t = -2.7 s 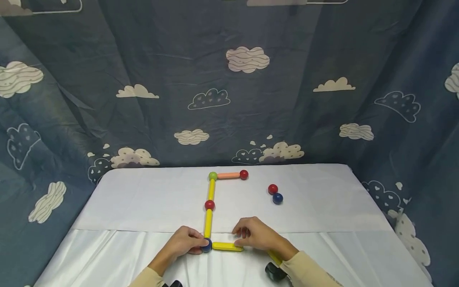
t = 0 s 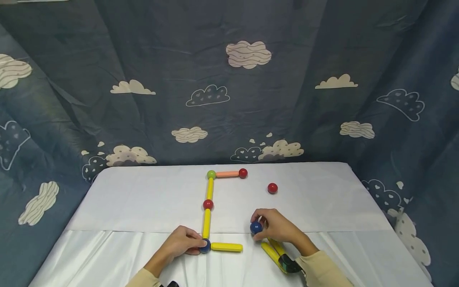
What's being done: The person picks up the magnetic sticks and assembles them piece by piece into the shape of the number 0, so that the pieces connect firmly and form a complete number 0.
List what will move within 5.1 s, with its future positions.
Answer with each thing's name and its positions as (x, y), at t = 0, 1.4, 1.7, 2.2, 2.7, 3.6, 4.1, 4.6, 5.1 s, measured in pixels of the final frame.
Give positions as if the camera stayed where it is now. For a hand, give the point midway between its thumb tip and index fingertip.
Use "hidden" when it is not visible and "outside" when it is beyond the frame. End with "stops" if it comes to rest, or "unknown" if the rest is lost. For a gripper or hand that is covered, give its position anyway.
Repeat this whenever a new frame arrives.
blue magnetic ball: (256, 228) (249, 244) stops
yellow magnetic stick: (277, 246) (277, 246) (277, 246) (277, 246) (277, 245) (266, 224) (253, 216) (248, 219) (247, 224)
right hand: (258, 229) (251, 247) (252, 244) (262, 233) (273, 236) (266, 214) (255, 206) (250, 208) (250, 213)

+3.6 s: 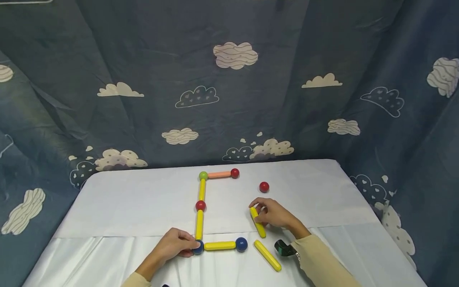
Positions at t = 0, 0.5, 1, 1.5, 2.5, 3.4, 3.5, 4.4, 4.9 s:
yellow magnetic stick: (258, 222) (245, 215) (240, 218) (240, 223) stops
red magnetic ball: (264, 187) (264, 187) (264, 187) (264, 187) (264, 187) (264, 187) (263, 187) (253, 189) (241, 197)
right hand: (258, 213) (247, 204) (242, 207) (242, 212) (246, 212) (267, 184) (266, 185) (258, 186) (246, 192)

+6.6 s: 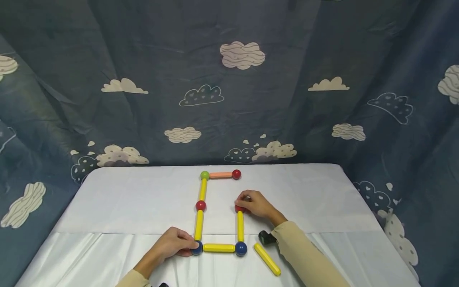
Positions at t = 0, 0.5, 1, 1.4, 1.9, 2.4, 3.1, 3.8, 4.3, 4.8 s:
yellow magnetic stick: (268, 259) (268, 259) (268, 259) (268, 259) (269, 258) (274, 246) (261, 215) (241, 190) stops
right hand: (242, 201) (249, 200) (263, 230) (264, 243) (264, 246) (269, 234) (259, 205) (248, 183) stops

